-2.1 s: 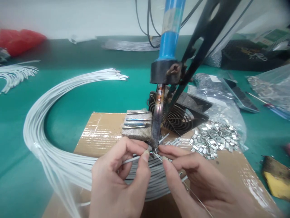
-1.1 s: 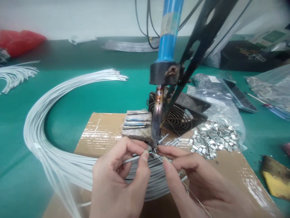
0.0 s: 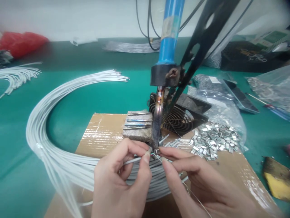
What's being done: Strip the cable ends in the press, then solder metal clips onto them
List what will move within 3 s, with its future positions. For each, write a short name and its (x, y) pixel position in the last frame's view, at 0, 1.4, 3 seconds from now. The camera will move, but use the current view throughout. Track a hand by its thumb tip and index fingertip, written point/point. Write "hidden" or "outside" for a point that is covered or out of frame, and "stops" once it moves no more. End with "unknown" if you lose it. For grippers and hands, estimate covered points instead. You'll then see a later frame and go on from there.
left hand: (143, 155)/(147, 163) (145, 154)/(149, 164) (146, 152)/(149, 157)
right hand: (165, 163)/(166, 175) (164, 164)/(163, 170) (162, 158)/(164, 170)

